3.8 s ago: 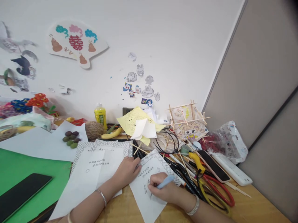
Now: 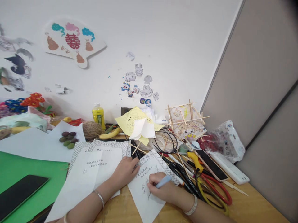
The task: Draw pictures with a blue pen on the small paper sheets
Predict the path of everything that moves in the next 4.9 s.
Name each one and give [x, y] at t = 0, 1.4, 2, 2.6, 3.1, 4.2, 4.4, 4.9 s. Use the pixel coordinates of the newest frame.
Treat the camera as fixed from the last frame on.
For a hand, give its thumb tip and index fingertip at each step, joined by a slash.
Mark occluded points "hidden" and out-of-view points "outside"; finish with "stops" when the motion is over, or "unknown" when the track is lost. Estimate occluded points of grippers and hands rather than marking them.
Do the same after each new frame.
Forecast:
light blue pen: [162, 182] [164, 185] [164, 187] [162, 182] [163, 185] [157, 188] stops
right hand: [149, 185]/[155, 188] [147, 186]/[151, 190] [147, 187]/[150, 188] [149, 183]/[147, 183] [146, 191]/[150, 193] [146, 196]/[151, 197] stops

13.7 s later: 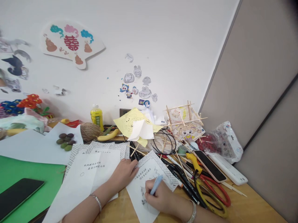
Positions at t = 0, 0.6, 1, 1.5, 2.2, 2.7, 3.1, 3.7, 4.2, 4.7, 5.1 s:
right hand: [147, 196]/[151, 198] [147, 198]/[150, 200] [145, 200]/[148, 201] [145, 200]/[148, 201] [146, 196]/[150, 199] [145, 189]/[146, 192] [145, 189]/[148, 192] [147, 189]/[149, 192] stops

